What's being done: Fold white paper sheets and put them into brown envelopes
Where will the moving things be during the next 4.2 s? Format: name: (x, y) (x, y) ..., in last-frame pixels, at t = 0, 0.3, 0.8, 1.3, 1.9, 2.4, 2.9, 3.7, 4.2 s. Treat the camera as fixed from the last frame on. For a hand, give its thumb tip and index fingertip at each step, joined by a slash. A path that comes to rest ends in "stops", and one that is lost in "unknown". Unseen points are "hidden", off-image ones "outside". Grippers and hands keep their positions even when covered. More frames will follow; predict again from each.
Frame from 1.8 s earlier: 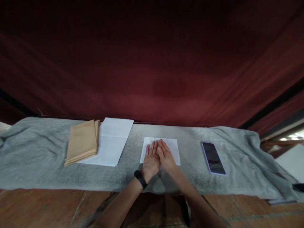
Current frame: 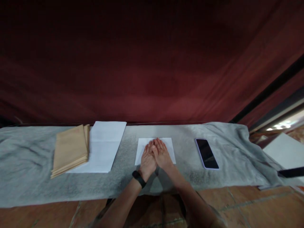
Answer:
left hand: (157, 154)/(158, 144) (154, 154)/(156, 144) (155, 157)/(152, 146) (154, 157)/(154, 148) (158, 150)/(155, 141) (152, 152)/(146, 142) (158, 163)/(157, 152) (150, 173)/(157, 168) (158, 154)/(159, 146)
right hand: (155, 147)/(156, 140) (154, 149)/(154, 142) (166, 153)/(168, 143) (156, 152)/(155, 144) (160, 151)/(158, 142) (170, 151)/(172, 142) (154, 151)/(152, 145) (151, 157)/(149, 149) (149, 177)/(145, 165)

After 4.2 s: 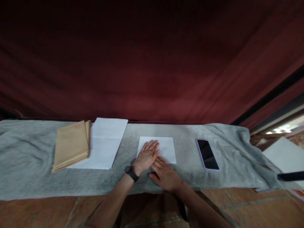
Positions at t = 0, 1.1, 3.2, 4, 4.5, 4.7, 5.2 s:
folded white paper sheet: (156, 149) (157, 151) (154, 153) (153, 153) stops
left hand: (159, 152)/(160, 145) (161, 158)/(158, 146) unknown
right hand: (150, 175)/(147, 163) (166, 153)/(168, 143) (172, 153)/(172, 145) (152, 151)/(151, 143) (162, 145)/(158, 139) (162, 145)/(160, 140) (151, 155)/(149, 148)

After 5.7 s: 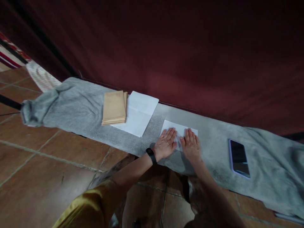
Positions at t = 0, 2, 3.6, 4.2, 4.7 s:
left hand: (176, 143)/(177, 133) (183, 138)/(182, 127) (182, 138)/(181, 127) (175, 133)/(176, 124) (169, 130)/(166, 121)

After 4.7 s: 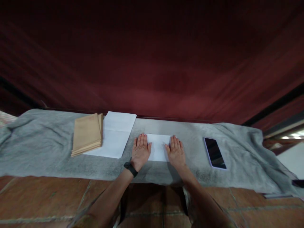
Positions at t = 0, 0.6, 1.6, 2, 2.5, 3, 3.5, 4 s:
left hand: (150, 144)/(146, 136) (157, 150)/(159, 140) (157, 146)/(155, 137) (155, 144)/(152, 136) (160, 151)/(157, 139) (162, 156)/(162, 145) (155, 151)/(151, 141) (156, 146)/(152, 137)
right hand: (166, 147)/(172, 138) (160, 149)/(160, 140) (165, 144)/(167, 137) (161, 144)/(164, 137) (167, 146)/(171, 138) (161, 151)/(162, 142) (167, 152)/(170, 141) (171, 152)/(175, 141)

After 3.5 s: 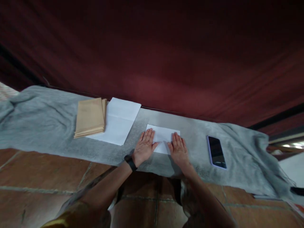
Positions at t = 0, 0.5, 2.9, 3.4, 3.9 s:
folded white paper sheet: (162, 140) (162, 140) (164, 139) (176, 131) (161, 137)
left hand: (157, 143)/(154, 132) (158, 138)/(155, 128) (148, 135)/(146, 137) (159, 136)/(158, 132) (145, 130)/(146, 120)
right hand: (169, 145)/(173, 135) (173, 145)/(178, 135) (158, 150)/(157, 137) (185, 133)/(180, 130) (178, 144)/(181, 136)

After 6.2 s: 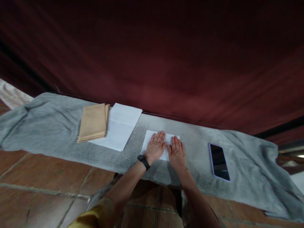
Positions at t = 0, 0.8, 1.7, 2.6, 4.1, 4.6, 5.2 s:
left hand: (166, 144)/(166, 135) (171, 172)/(167, 152) (161, 158)/(163, 150) (153, 143)/(148, 133) (165, 152)/(165, 140) (162, 152)/(161, 141) (158, 143)/(160, 135)
right hand: (170, 147)/(172, 139) (172, 148)/(173, 140) (161, 144)/(162, 136) (173, 145)/(179, 138) (170, 146)/(174, 137) (173, 146)/(179, 139) (162, 144)/(165, 136)

